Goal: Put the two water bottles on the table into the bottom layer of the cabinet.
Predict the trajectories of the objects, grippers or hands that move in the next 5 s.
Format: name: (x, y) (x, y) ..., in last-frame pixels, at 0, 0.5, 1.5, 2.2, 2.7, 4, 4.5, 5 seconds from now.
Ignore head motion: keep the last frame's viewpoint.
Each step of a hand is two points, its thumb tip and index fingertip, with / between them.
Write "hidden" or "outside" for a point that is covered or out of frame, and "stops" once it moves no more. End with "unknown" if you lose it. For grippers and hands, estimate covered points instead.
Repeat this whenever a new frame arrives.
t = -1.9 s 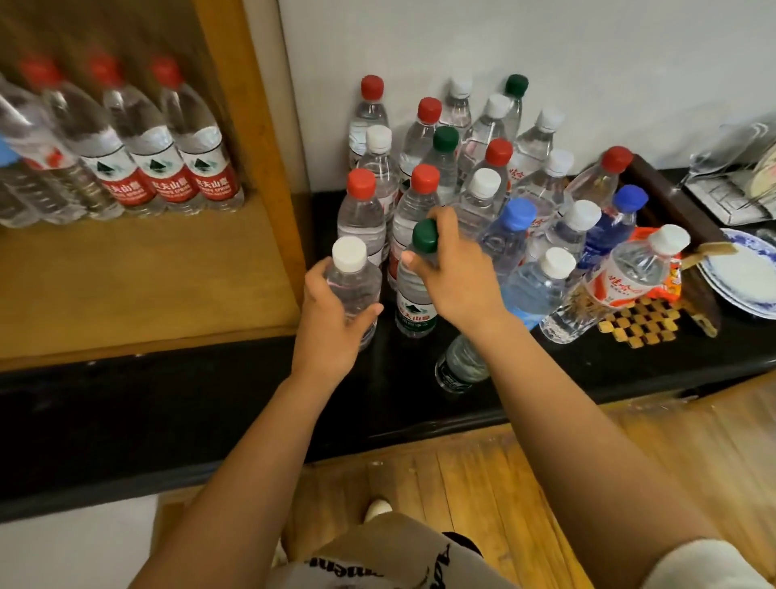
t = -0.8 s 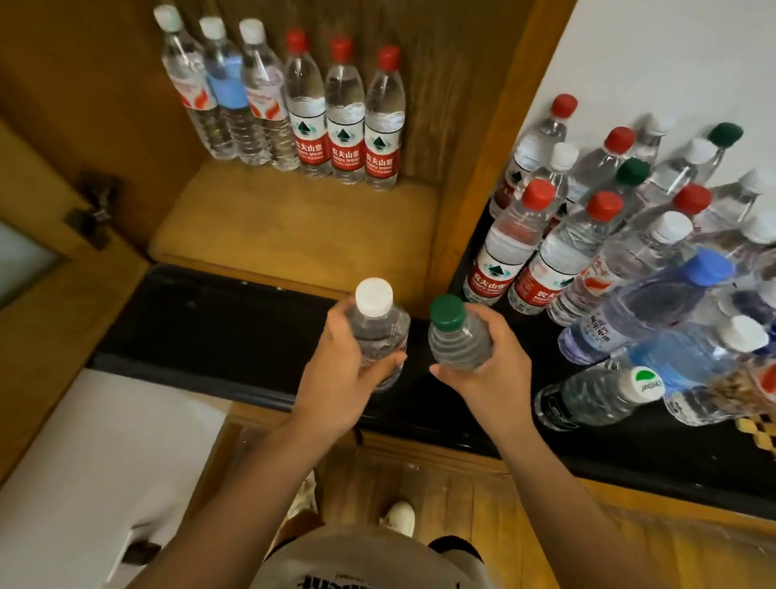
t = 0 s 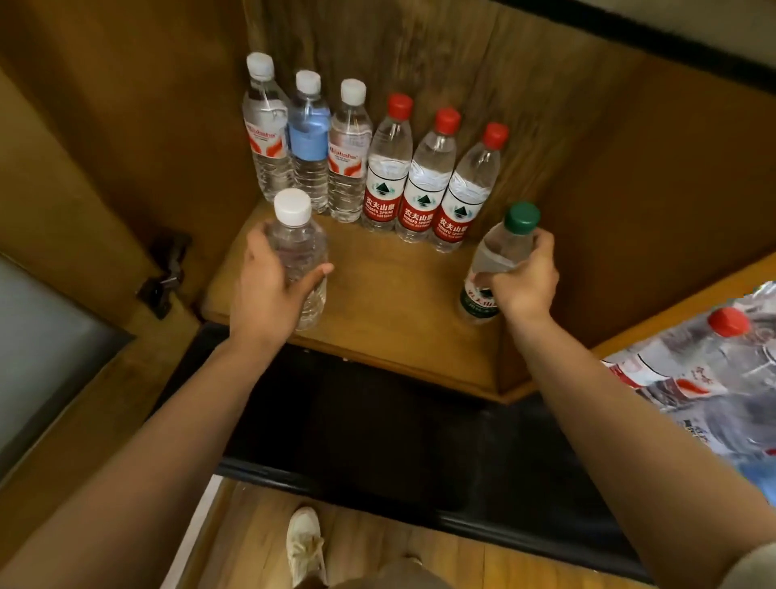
white-capped bottle with red and white label: (298, 255) (283, 212) (280, 189) (260, 139) (252, 155) stops
green-capped water bottle: (497, 261) (506, 213) (506, 201) stops
left hand: (328, 265)/(271, 216) (312, 225)/(255, 182) (308, 209)/(249, 166) (285, 171)/(218, 116) (255, 196)/(272, 193) (375, 316)/(383, 313) (571, 450)/(594, 445) (627, 369)/(567, 310)
right hand: (471, 267)/(520, 227) (487, 221)/(528, 188) (489, 220)/(528, 202) (494, 218)/(530, 204) (494, 218)/(529, 202) (465, 363)/(453, 340) (708, 529)/(704, 502) outside

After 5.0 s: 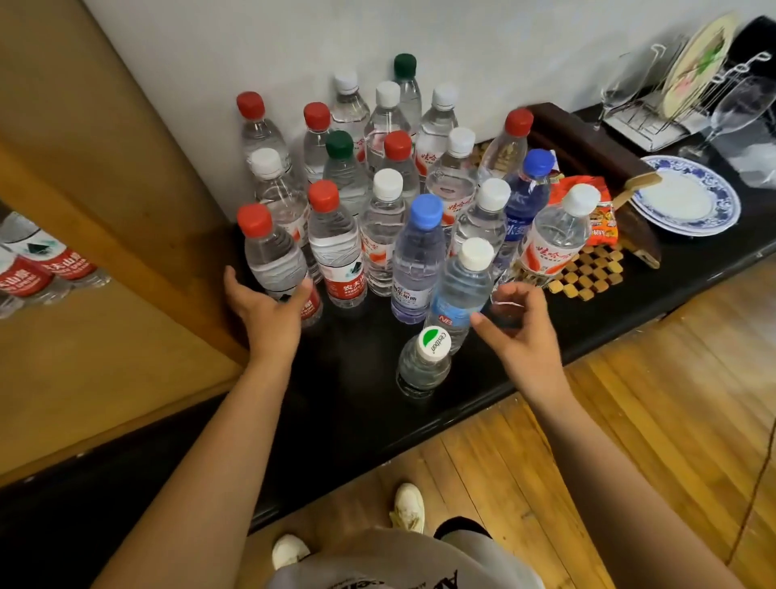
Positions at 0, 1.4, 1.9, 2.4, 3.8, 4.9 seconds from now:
red-capped water bottle: (281, 265) (270, 429) outside outside outside outside
white-capped bottle with blue label: (461, 291) (474, 418) (106, 457) (14, 381) outside outside
left hand: (309, 283)/(229, 267) (292, 403)/(272, 368) outside outside outside outside
right hand: (468, 316)/(492, 290) (452, 469)/(474, 387) (107, 514)/(129, 421) (25, 431)/(41, 354) outside outside

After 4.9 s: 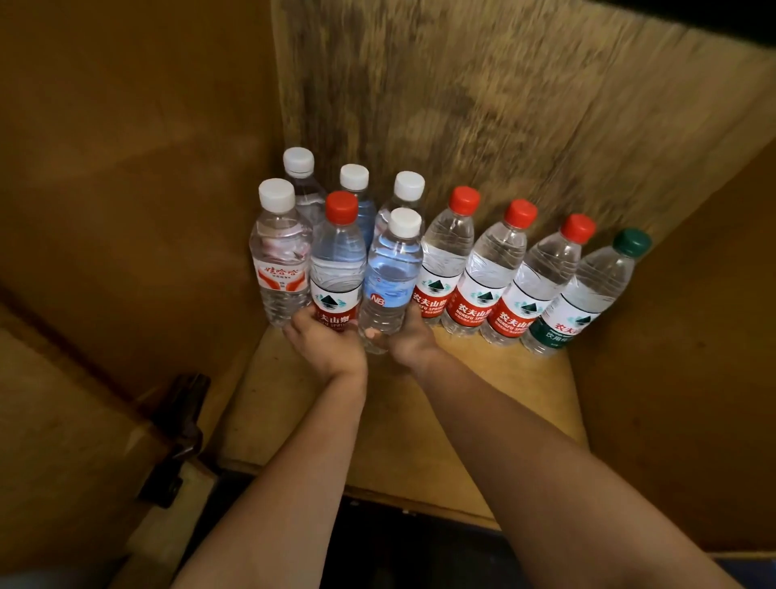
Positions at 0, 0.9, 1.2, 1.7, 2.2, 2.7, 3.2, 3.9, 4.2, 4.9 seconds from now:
small bottle with dark green label: outside outside outside outside outside outside outside (430, 423) (429, 431) (427, 383)
white-capped bottle with red and white label: outside outside outside outside outside outside outside (553, 468) (549, 460) (514, 397)
left hand: (351, 323)/(317, 309) (499, 587)/(530, 571) outside outside outside outside outside (467, 458)/(427, 397) (464, 471)/(425, 401) (441, 427)/(404, 386)
right hand: (359, 329)/(389, 304) outside/(569, 569) outside outside outside outside outside (524, 520)/(579, 457) (519, 510)/(573, 442) (486, 446)/(522, 388)

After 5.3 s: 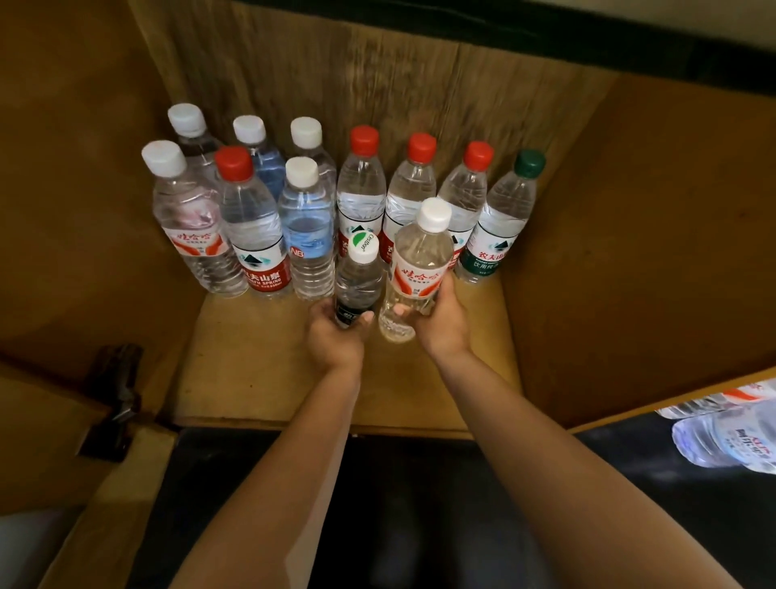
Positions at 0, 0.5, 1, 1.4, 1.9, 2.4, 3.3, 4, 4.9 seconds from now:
small bottle with dark green label: (359, 279) (357, 270) (357, 255) stops
white-capped bottle with red and white label: (416, 270) (409, 247) (407, 238) stops
red-capped water bottle: (696, 363) (696, 363) (696, 363) (696, 363) (696, 363) (696, 363) (697, 362) (738, 505) (517, 445)
tinted bottle with light blue cap: (727, 437) (727, 437) (727, 437) (727, 437) (727, 437) (727, 437) (741, 407) (707, 470) (548, 442)
left hand: (370, 313)/(338, 302) (361, 302)/(355, 305) (358, 282)/(356, 289) (370, 294)/(371, 296) (445, 404)/(451, 392) (641, 495)/(653, 480) (764, 347)/(727, 317) outside (559, 449)/(543, 393)
right hand: (393, 306)/(422, 268) (390, 284)/(416, 251) (396, 269)/(416, 242) (387, 284)/(418, 244) (488, 450)/(471, 427) (755, 540)/(749, 514) outside (775, 534)/(769, 458) (553, 522)/(584, 432)

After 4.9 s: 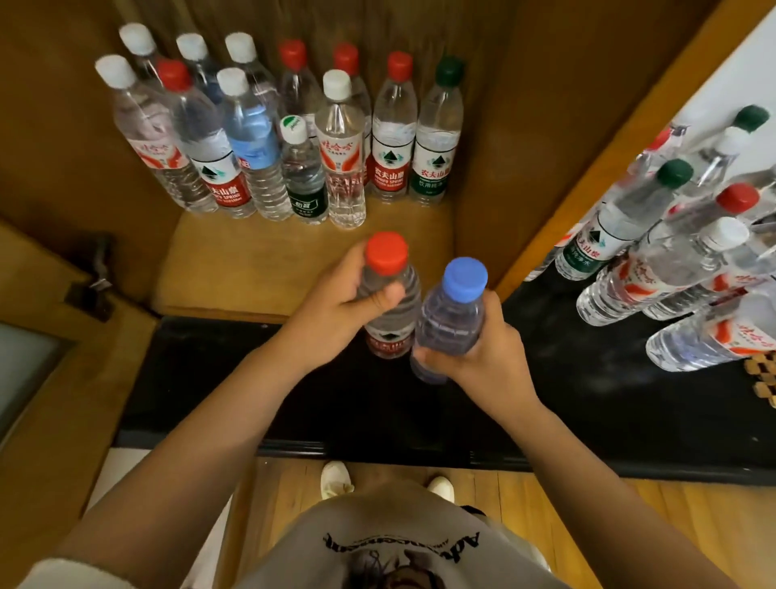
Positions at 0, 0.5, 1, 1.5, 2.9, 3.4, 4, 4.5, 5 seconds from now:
red-capped water bottle: (389, 298) (362, 237) (366, 235) (378, 244) (388, 167) (388, 164) stops
tinted bottle with light blue cap: (449, 321) (435, 245) (438, 251) (443, 249) (436, 174) (436, 173) (437, 160) stops
left hand: (404, 287)/(406, 252) (382, 225)/(385, 196) (385, 235)/(390, 201) (386, 294)/(358, 257) (390, 209)/(370, 207) (373, 206)/(371, 201) (375, 272)/(377, 249) (485, 359)/(505, 354) (651, 310)/(632, 246)
right hand: (413, 355)/(451, 293) (398, 271)/(433, 226) (399, 271)/(443, 231) (416, 283)/(446, 254) (423, 207)/(446, 187) (427, 196)/(445, 182) (405, 226)/(440, 205) (551, 382)/(548, 364) (726, 358)/outside

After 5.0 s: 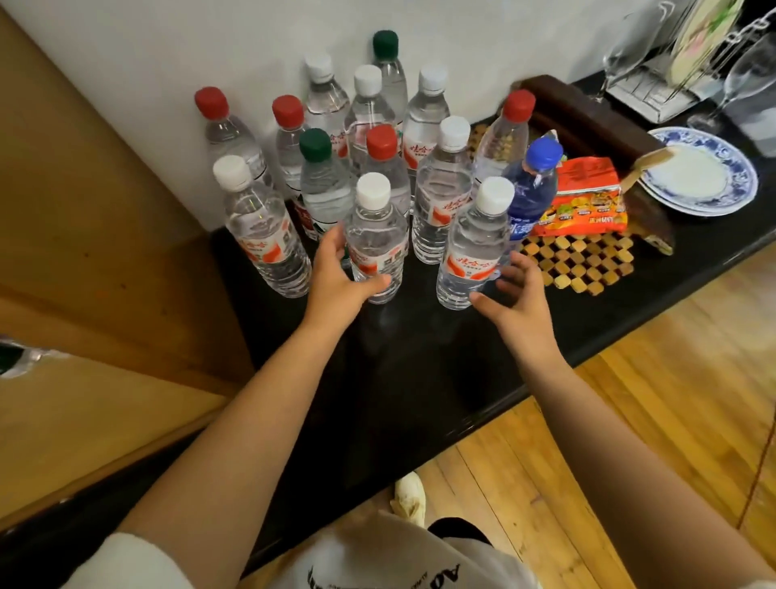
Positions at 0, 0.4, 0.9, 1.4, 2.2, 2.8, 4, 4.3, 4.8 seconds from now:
white-capped bottle with red and white label: (376, 239) (375, 243) (348, 327) (143, 486) outside outside outside stops
white-capped bottle with red and white label: (473, 247) (469, 246) (458, 281) (285, 388) outside outside outside outside outside
left hand: (390, 281)/(347, 225) (397, 262)/(358, 222) (379, 347)/(336, 301) (189, 494)/(134, 452) outside outside outside outside outside
right hand: (466, 294)/(502, 250) (456, 274)/(491, 239) (442, 313)/(460, 267) (276, 445)/(274, 386) outside outside outside outside outside

